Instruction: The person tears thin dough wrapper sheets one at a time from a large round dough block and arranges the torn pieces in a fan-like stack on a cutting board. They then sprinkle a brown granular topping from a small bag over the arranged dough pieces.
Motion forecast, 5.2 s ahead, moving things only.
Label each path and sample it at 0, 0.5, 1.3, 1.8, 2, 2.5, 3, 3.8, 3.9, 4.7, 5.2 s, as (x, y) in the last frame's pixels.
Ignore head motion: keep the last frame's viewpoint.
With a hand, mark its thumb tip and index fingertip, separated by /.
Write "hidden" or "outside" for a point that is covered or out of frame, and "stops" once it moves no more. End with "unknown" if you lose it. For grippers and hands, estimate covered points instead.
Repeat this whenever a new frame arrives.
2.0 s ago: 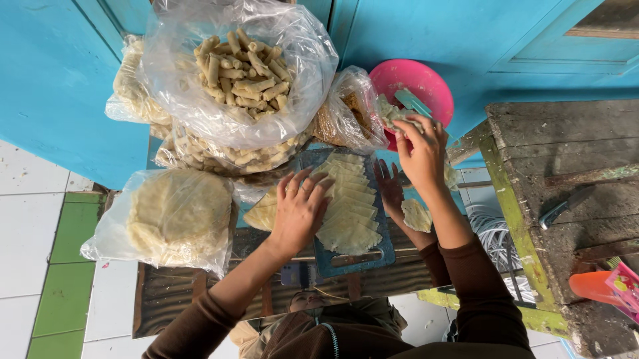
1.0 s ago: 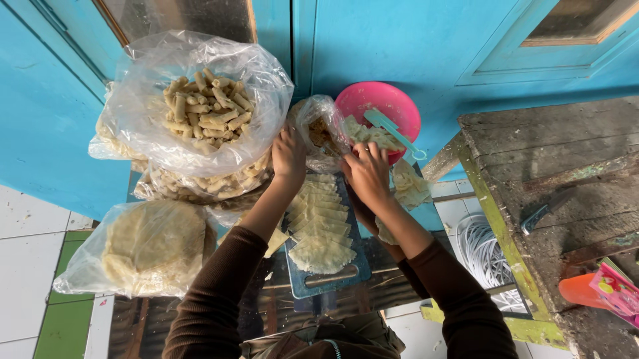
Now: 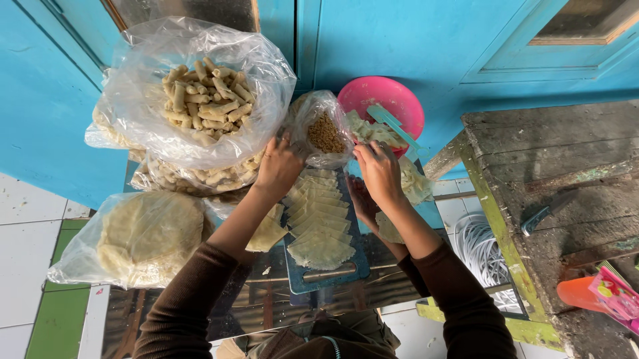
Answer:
small clear plastic spoon: hidden (337, 147) (345, 145) (355, 152) (371, 203) (354, 248) (361, 232) (335, 139) stops
left hand: (299, 159)/(310, 145) (310, 203)/(319, 183) (319, 246)/(307, 242) (320, 252)/(307, 244) (318, 253)/(308, 247) (313, 245)/(307, 241) (318, 254)/(311, 240) outside outside (358, 268)/(362, 255) (310, 252)/(303, 247)
right hand: (352, 149)/(355, 145) (360, 152)/(362, 146) (364, 148)/(366, 144) (381, 157)/(381, 155) (404, 214)/(401, 208) (387, 256)/(385, 248) (398, 240)/(400, 234) (367, 126)/(374, 107) (375, 128)/(380, 110) (367, 214)/(372, 206) (356, 256)/(363, 252)

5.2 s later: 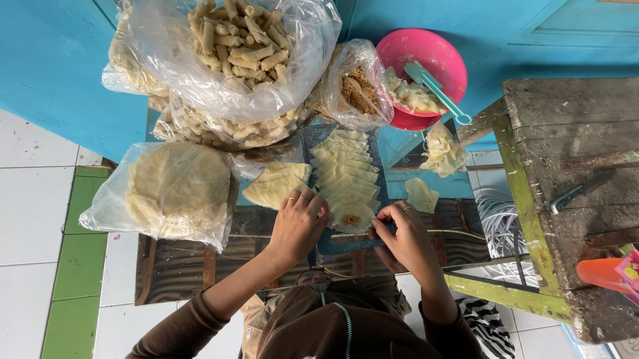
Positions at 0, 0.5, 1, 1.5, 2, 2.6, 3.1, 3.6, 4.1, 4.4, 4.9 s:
thin triangular dough wrapper: (350, 217) (355, 218) (355, 217) (353, 221) (353, 220) (352, 215) (349, 213) (349, 212) (348, 213) (347, 207) (346, 204)
left hand: (330, 216)/(324, 210) (344, 238)/(343, 214) (341, 233)/(349, 223) (336, 235)/(345, 225) (341, 227)/(344, 220) (343, 218)/(343, 214) (343, 215)/(339, 213) (345, 219)/(341, 214) (342, 217)/(341, 212) (346, 210)/(338, 206) (346, 208)/(339, 194)
right hand: (375, 222)/(383, 219) (367, 224)/(377, 208) (361, 226)/(368, 217) (362, 231)/(361, 218) (355, 237)/(361, 212) (363, 221)/(361, 216) (359, 220)/(364, 217) (359, 220)/(358, 213) (356, 222)/(358, 215) (358, 215)/(360, 207) (363, 223)/(358, 203)

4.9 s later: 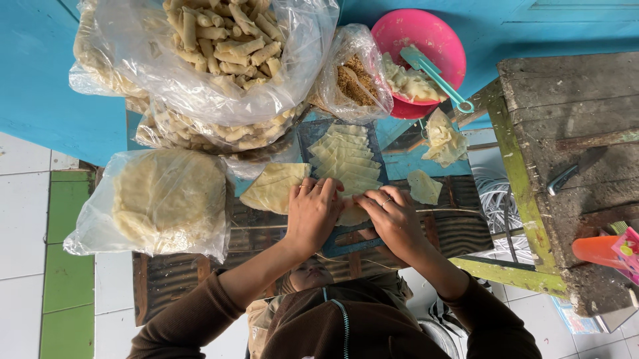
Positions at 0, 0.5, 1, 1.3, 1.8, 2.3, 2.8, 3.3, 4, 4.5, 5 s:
small clear plastic spoon: (364, 91) (364, 91) (364, 91) (364, 91) (368, 95) (376, 101) (370, 201) (373, 209) (374, 101) (365, 92) (365, 92)
thin triangular dough wrapper: (348, 200) (377, 182) (282, 12) hidden hidden hidden hidden hidden hidden hidden hidden
left hand: (346, 202)/(339, 189) (341, 204)/(334, 195) (348, 206)/(340, 199) (350, 208)/(346, 195) (346, 208)/(348, 195) (349, 211)/(343, 192) (355, 220)/(340, 190) (353, 221)/(342, 188) (351, 219)/(340, 188) (351, 222)/(349, 194) (358, 230)/(353, 202)
right hand: (365, 216)/(359, 196) (388, 186)/(381, 177) (326, 53)/(332, 39) (367, 87)/(373, 76) (375, 103)/(374, 96) (390, 109)/(385, 102) (403, 206)/(396, 202) (400, 228)/(400, 212) (402, 125)/(401, 120) (371, 198)/(377, 189) (374, 206)/(382, 197)

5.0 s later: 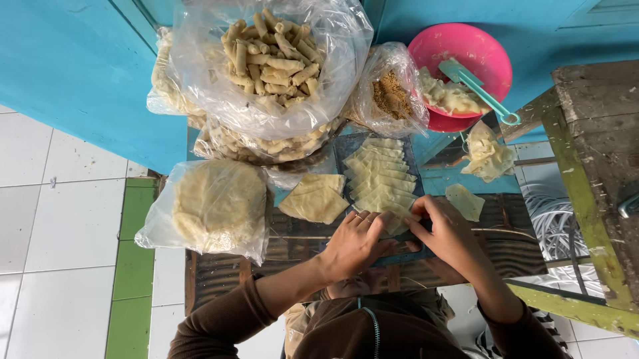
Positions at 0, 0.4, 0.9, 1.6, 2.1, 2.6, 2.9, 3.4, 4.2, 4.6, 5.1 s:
left hand: (392, 244)/(388, 214) (389, 243)/(387, 214) (369, 228)/(373, 217) (371, 235)/(374, 226) (378, 224)/(378, 218) (382, 232)/(378, 217) (395, 227)/(379, 215) (393, 229)/(378, 215) (382, 218)/(375, 213) (383, 227)/(377, 219) (380, 216)/(373, 211)
right hand: (410, 220)/(419, 211) (397, 225)/(403, 209) (402, 233)/(394, 222) (397, 236)/(391, 223) (393, 230)/(392, 219) (391, 217)/(395, 210) (394, 216)/(395, 209) (392, 215)/(394, 210) (388, 218)/(393, 203) (396, 223)/(398, 215) (392, 218)/(398, 210)

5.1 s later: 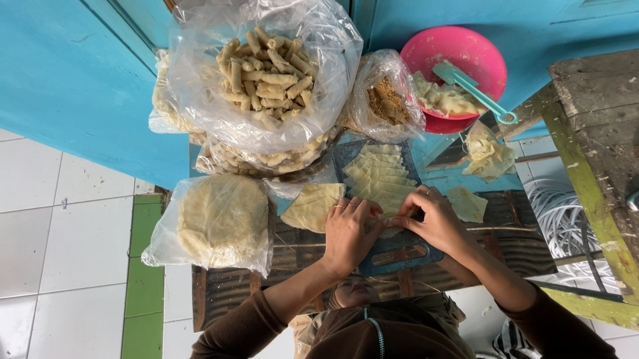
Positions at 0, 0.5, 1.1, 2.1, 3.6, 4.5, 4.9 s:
small clear plastic spoon: (398, 112) (398, 112) (398, 112) (398, 112) (399, 115) (407, 209) (401, 217)
thin triangular dough wrapper: (388, 220) (386, 220) (387, 209) (426, 164) hidden hidden hidden
left hand: (384, 221)/(376, 216) (384, 223)/(378, 221) (379, 211)/(377, 208) (378, 214)/(367, 209) (382, 219)/(378, 205) (390, 225)/(374, 198) (390, 225)/(374, 198)
right hand: (396, 222)/(402, 214) (396, 223)/(394, 215) (399, 210)/(396, 203) (446, 166)/(442, 158) (405, 120)/(406, 113) (432, 221)/(426, 211) (435, 238)/(425, 219)

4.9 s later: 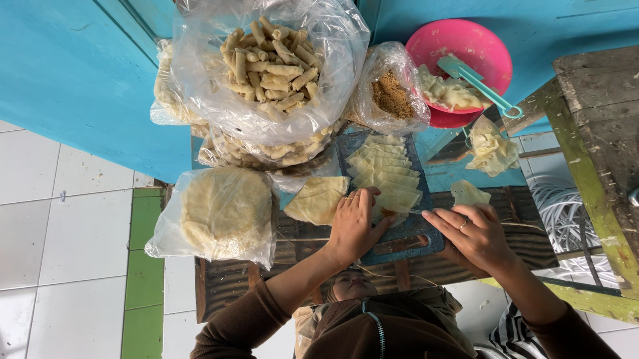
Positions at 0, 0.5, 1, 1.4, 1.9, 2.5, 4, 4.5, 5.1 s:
small clear plastic spoon: (403, 211) (418, 194) (399, 111) stops
left hand: (392, 219)/(376, 192) (377, 212)/(374, 195) (381, 218)/(376, 198) (379, 219)/(379, 199) (374, 221)/(381, 202) (381, 223)/(381, 204) (386, 227)/(385, 213) (381, 223)/(382, 214) (388, 222)/(381, 210)
right hand: (437, 232)/(427, 214) (440, 203)/(437, 194) (404, 151)/(413, 145) (409, 208)/(418, 199) (400, 211)/(406, 196) (400, 221)/(396, 209) (396, 224)/(392, 206) (397, 225)/(392, 206) (400, 217)/(395, 207)

